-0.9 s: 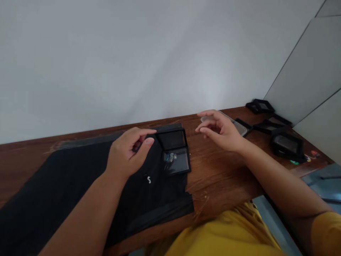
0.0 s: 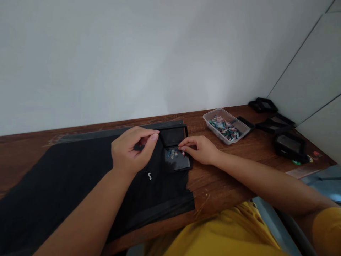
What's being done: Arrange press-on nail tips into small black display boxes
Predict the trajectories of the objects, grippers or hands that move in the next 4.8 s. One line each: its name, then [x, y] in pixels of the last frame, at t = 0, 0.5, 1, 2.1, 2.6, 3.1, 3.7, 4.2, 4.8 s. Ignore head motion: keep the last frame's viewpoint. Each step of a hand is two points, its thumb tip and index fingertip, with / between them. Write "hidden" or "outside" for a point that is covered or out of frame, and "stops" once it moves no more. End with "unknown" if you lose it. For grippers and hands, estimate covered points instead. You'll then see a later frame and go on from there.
teal press-on nail tip: hidden hidden hidden hidden hidden [221, 119] [204, 136] [186, 153] [185, 152]
left hand: [155, 132]/[160, 135] [155, 132]/[158, 136] [150, 128]/[153, 132] [162, 134]/[158, 123] [165, 136]/[162, 125] [166, 138]/[164, 126] [164, 137]/[164, 126] [163, 137]/[165, 127] [164, 137]/[164, 124]
right hand: [180, 149]/[176, 149] [184, 156]/[178, 148] [181, 154]/[175, 147] [200, 125]/[194, 119] [219, 125]/[217, 120] [223, 121]/[221, 120] [186, 154]/[181, 158] [192, 150]/[185, 156] [186, 151]/[183, 153]

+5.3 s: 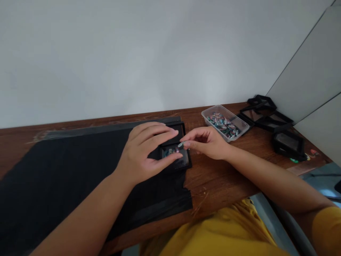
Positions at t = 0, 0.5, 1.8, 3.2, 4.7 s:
teal press-on nail tip: [181, 145] [179, 148] [172, 146] [165, 148] [174, 144]
left hand: [179, 148]/[177, 134] [176, 145]/[177, 148] [167, 141]/[171, 145] [163, 142]/[166, 148] [170, 142]/[170, 146]
right hand: [180, 147]/[178, 145] [179, 151]/[178, 150] [189, 149]/[183, 151] [187, 146]/[182, 143] [174, 148]/[174, 144]

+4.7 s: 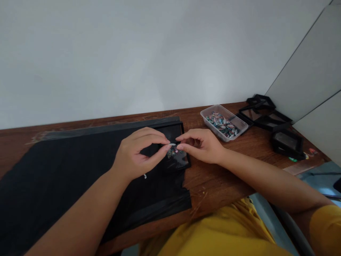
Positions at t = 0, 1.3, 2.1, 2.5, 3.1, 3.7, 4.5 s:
teal press-on nail tip: [173, 144] [182, 150] stops
left hand: [169, 142]/[169, 146] [164, 142]/[165, 140] [155, 142]/[162, 138] [154, 140]/[162, 140] [155, 138]/[162, 141] [154, 136]/[158, 129] [147, 131]/[145, 123]
right hand: [173, 148]/[174, 144] [185, 160]/[185, 162] [183, 164]/[183, 158] [188, 156]/[179, 155] [185, 162]/[184, 160] [182, 160]/[185, 160] [219, 126]/[219, 123]

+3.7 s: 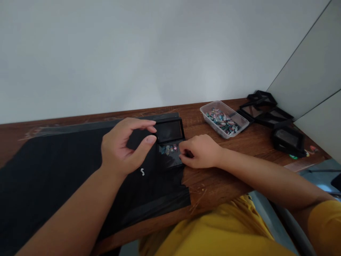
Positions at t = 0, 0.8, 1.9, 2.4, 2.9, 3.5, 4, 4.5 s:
purple press-on nail tip: hidden hidden [185, 150] [182, 148] [180, 145] [174, 149] [174, 152] [178, 158]
white jeweled press-on nail tip: hidden hidden hidden hidden [185, 143] [191, 127] [189, 128] [188, 132]
left hand: [152, 132]/[156, 125] [145, 126]/[142, 119] [184, 156]/[189, 135] [186, 158]/[186, 147] [180, 147]/[185, 144] [173, 148]/[176, 149] [172, 149]/[171, 152] [176, 156]/[175, 161]
right hand: [182, 156]/[185, 157] [219, 123]/[220, 120] [182, 162]/[188, 148] [182, 158]/[186, 145] [182, 150]/[189, 139] [187, 128]/[199, 124] [184, 132]/[196, 127] [182, 135]/[193, 131]

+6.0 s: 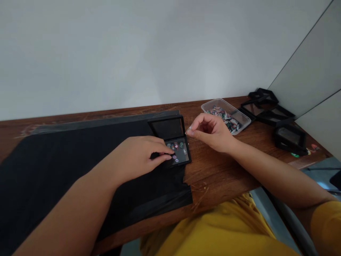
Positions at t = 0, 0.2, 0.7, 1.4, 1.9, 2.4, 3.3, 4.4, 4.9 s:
white jeweled press-on nail tip: [188, 132] [188, 132] [188, 132] [187, 133] [189, 131] [187, 137] [182, 149] [182, 153] [166, 155]
beige press-on nail tip with silver charm: [190, 133] [190, 133] [189, 134] [189, 134] [190, 132] [188, 137] [185, 149] [186, 155] [186, 146]
left hand: [169, 154]/[173, 155] [168, 154]/[173, 156] [174, 156]/[180, 159] [176, 154]/[183, 154] [174, 150]/[180, 148] [174, 140]/[176, 132] [181, 154]/[184, 146] [182, 155]/[182, 148] [166, 156]/[167, 152]
right hand: [182, 137]/[193, 131] [182, 136]/[193, 131] [181, 137]/[192, 131] [181, 138]/[192, 132] [182, 136]/[193, 131] [181, 146]/[191, 135] [182, 156]/[183, 143] [184, 162]/[177, 142] [185, 151]/[186, 132]

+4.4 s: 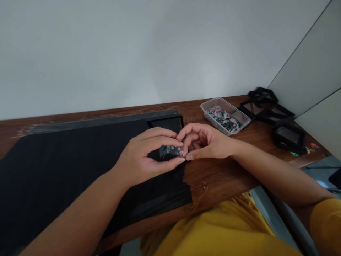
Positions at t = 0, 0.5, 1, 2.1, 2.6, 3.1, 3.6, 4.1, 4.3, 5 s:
white jeweled press-on nail tip: [182, 152] [165, 155] [170, 156] stops
beige press-on nail tip with silver charm: [185, 154] [186, 145] [188, 141] [197, 124] [194, 128] [192, 130] [188, 136] [184, 142] [183, 144] [179, 149]
left hand: [181, 154]/[181, 147] [166, 156]/[166, 152] [168, 158]/[172, 155] [171, 160]/[173, 152] [171, 163]/[171, 156] [171, 163]/[169, 155] [172, 154]/[168, 148] [185, 149]/[180, 137] [184, 146]/[182, 142] [181, 146]/[179, 145]
right hand: [183, 161]/[177, 141] [185, 151]/[186, 131] [187, 148]/[193, 130] [196, 125]/[201, 115] [193, 129]/[200, 119] [190, 134]/[199, 122] [188, 141]/[194, 129] [185, 145]/[187, 133] [184, 147]/[186, 134] [185, 143]/[187, 135]

